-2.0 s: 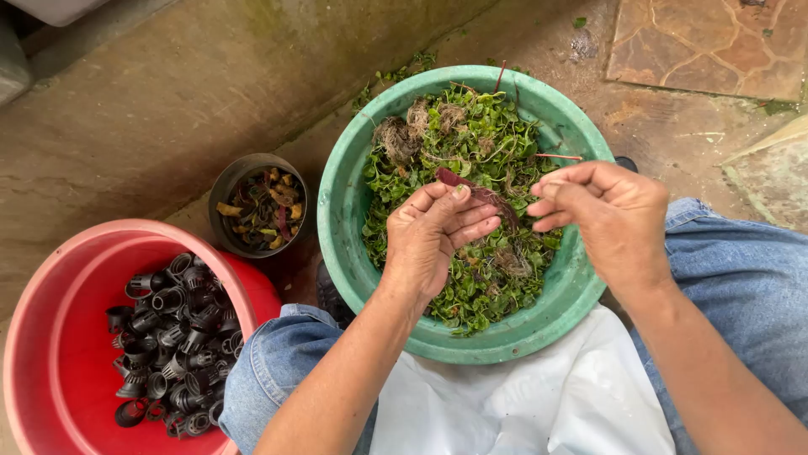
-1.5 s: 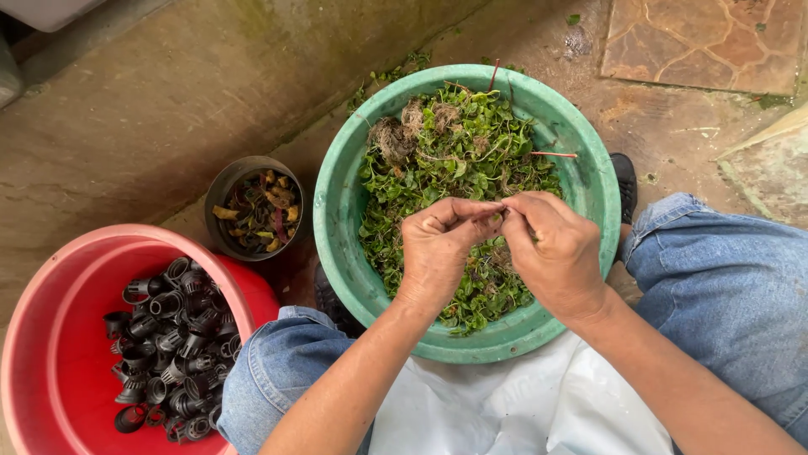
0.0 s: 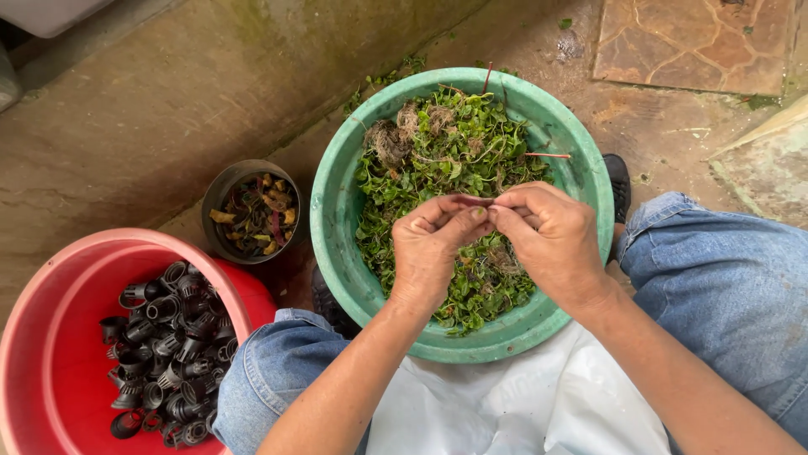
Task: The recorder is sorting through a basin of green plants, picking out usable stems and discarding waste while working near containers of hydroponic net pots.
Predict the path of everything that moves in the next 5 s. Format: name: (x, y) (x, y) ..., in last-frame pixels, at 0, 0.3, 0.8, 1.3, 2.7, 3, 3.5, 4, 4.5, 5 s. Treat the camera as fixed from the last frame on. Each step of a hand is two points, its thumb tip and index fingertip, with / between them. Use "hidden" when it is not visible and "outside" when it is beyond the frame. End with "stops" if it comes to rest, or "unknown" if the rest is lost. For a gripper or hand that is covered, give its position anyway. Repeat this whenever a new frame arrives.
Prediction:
maroon fabric strip: (477, 201) (465, 199) (454, 189) (472, 200) (466, 221) (443, 197) (455, 205) (465, 209) (454, 202) (410, 204)
left hand: (473, 209)/(478, 204) (451, 201)/(454, 202) (441, 193)/(443, 194) (457, 197)/(443, 157) (441, 206)/(447, 205) (422, 193)/(427, 193) (452, 209)/(454, 210) (473, 222)/(473, 217) (455, 209)/(459, 205) (398, 200)/(402, 204)
right hand: (497, 209)/(497, 203) (529, 192)/(523, 191) (502, 216)/(502, 201) (494, 227)/(496, 224) (492, 239)/(478, 251) (489, 225)/(486, 205) (500, 218)/(495, 217) (494, 216)/(493, 205) (507, 211)/(504, 195) (537, 180)/(531, 177)

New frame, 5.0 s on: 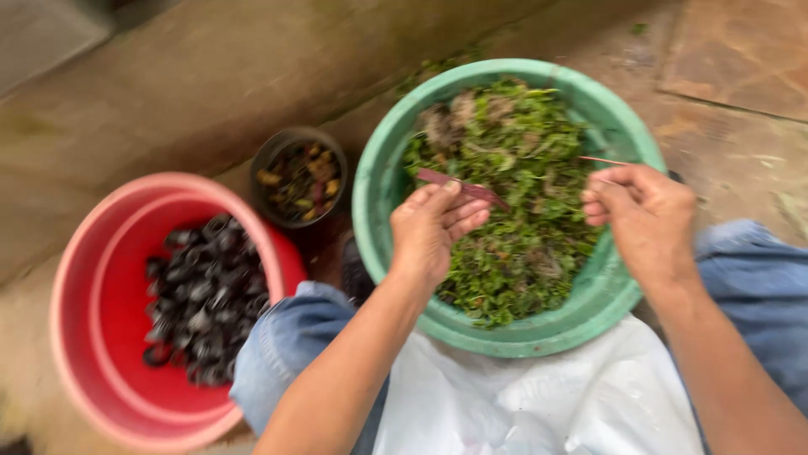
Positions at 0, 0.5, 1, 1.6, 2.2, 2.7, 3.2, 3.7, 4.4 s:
maroon fabric strip: (462, 188) (368, 175) (288, 164) stops
gray-green fabric strip with roots: hidden hidden hidden (518, 242) (527, 216) (491, 202) (540, 172) (507, 189) (511, 193)
leafy green plant clump: hidden hidden (490, 264) (542, 212) (561, 174) hidden hidden hidden hidden
left hand: (451, 183)/(454, 188) (332, 146)/(332, 147) (397, 167)/(404, 159) (451, 200)/(454, 192) (500, 233)/(506, 229) (481, 205)/(489, 195) (504, 200)/(500, 178) (486, 177)/(510, 183) (498, 189)/(516, 178)
right hand: (600, 184)/(593, 180) (531, 220)/(533, 216) (501, 275)/(497, 272) (548, 216)/(548, 209) (571, 178)/(575, 166) (553, 171)/(576, 143) (547, 187)/(550, 182) (528, 190)/(532, 188) (535, 190)/(536, 188)

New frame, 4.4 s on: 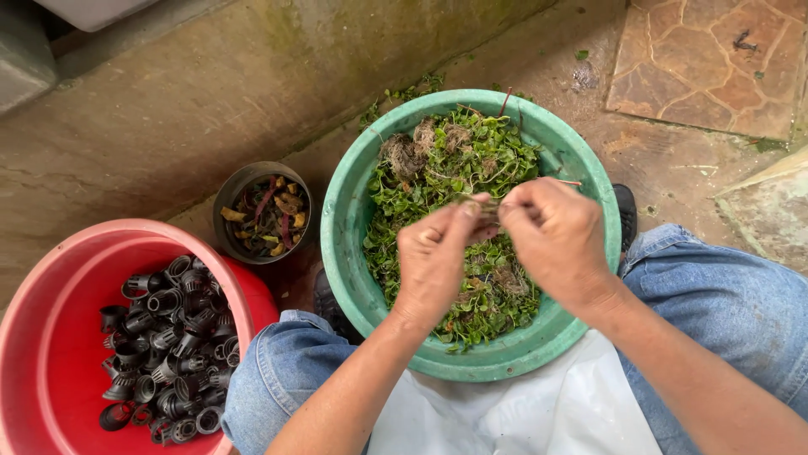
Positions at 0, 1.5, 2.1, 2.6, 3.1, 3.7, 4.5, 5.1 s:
gray-green fabric strip with roots: (487, 211) (485, 232) (483, 220) (466, 209) (476, 223) (459, 211) (465, 210) (421, 198)
left hand: (475, 209)/(490, 197) (473, 219)/(483, 218) (479, 225)/(479, 218) (455, 211)/(452, 205) (471, 225)/(471, 222) (450, 205)/(450, 201) (455, 206)/(459, 201) (399, 179)/(401, 177)
right hand: (509, 207)/(510, 205) (493, 219)/(490, 208) (498, 217)/(495, 212) (511, 212)/(499, 201) (497, 231)/(498, 223) (488, 231)/(476, 213) (494, 231)/(485, 225) (498, 242)/(486, 240)

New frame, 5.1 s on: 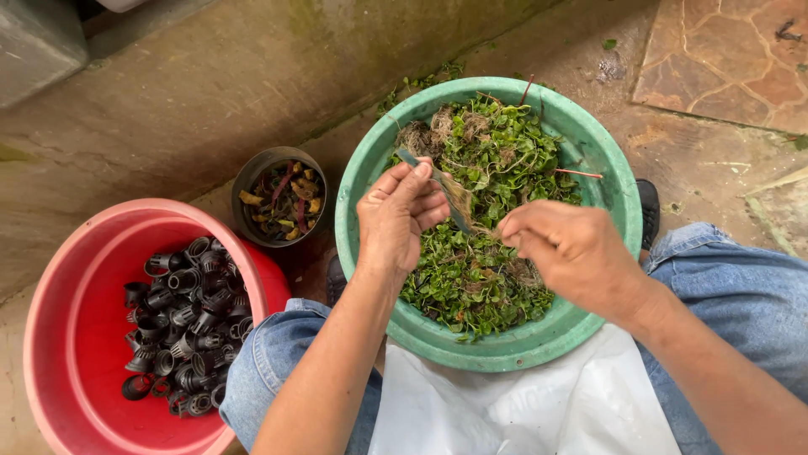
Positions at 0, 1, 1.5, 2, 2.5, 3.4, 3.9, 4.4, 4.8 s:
gray-green fabric strip with roots: (439, 187) (471, 206) (456, 198) (415, 192) (435, 192) (444, 184) (467, 186) (480, 199) (494, 211)
left hand: (418, 167)/(420, 165) (460, 190)/(457, 166) (439, 179)/(444, 160) (416, 176)/(416, 156) (432, 179)/(432, 151) (437, 187)/(432, 131) (467, 193)/(479, 187) (483, 206)/(484, 171) (481, 215)/(492, 190)
right hand: (516, 237)/(504, 234) (510, 230)/(507, 228) (508, 219)/(502, 208) (531, 313)/(540, 317) (502, 185)/(496, 173) (473, 206)/(467, 188) (486, 210)/(491, 194) (502, 208)/(504, 202) (522, 193)/(524, 191)

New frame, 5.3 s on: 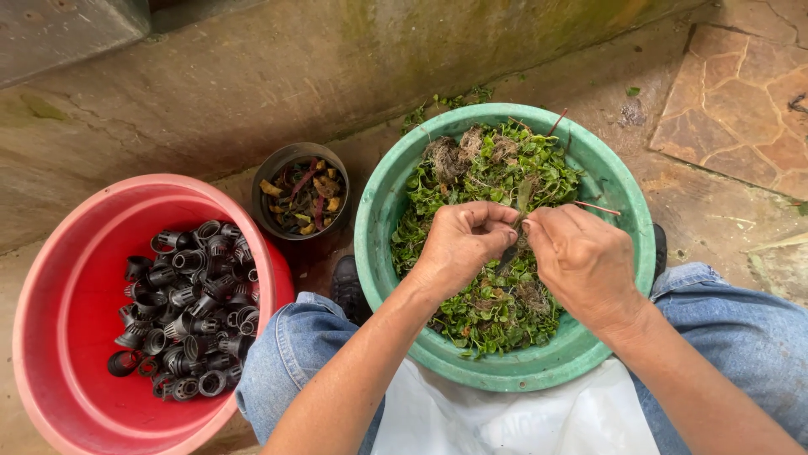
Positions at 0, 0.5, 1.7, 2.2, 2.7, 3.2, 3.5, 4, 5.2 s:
gray-green fabric strip with roots: (519, 227) (510, 209) (486, 185) (498, 190) (512, 202) (499, 193) (479, 200) (520, 211) (480, 190)
left hand: (511, 234)/(518, 218) (503, 225)/(503, 206) (476, 185)/(482, 181) (481, 188)/(487, 184) (496, 202)/(501, 198) (476, 186)/(483, 182) (450, 176)/(456, 174) (496, 200)/(498, 194) (442, 165)/(454, 166)
right hand: (530, 225)/(535, 220) (561, 215)/(552, 201) (535, 227)/(524, 221) (545, 212)/(541, 215) (545, 208)/(547, 199) (520, 231)/(513, 221) (507, 266)/(503, 261) (522, 226)/(525, 212) (516, 238)/(512, 242)

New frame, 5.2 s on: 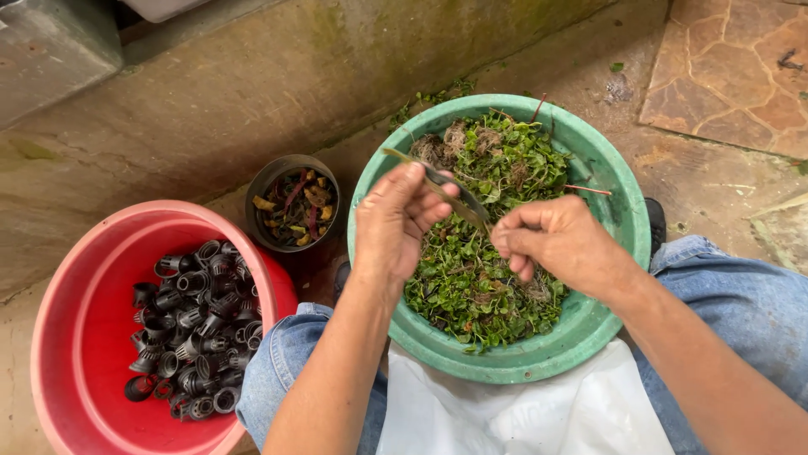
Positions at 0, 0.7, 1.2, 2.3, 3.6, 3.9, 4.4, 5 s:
gray-green fabric strip with roots: (452, 192) (417, 195) (425, 211) (285, 215) stops
small leafy green sprig: hidden hidden hidden hidden hidden (463, 277) (500, 262) hidden
left hand: (416, 170)/(429, 170) (412, 189)/(415, 188) (426, 228)/(432, 226) (380, 238)/(367, 234) (364, 219)/(351, 221) (362, 216)/(346, 219) (358, 217)/(345, 219) (356, 217)/(349, 211)
right hand: (498, 235)/(495, 239) (466, 194)/(460, 190) (409, 178)/(413, 181) (486, 307)/(476, 289) (448, 192)/(466, 172) (472, 306)/(464, 291) (518, 263)/(506, 252) (462, 283)/(456, 274)

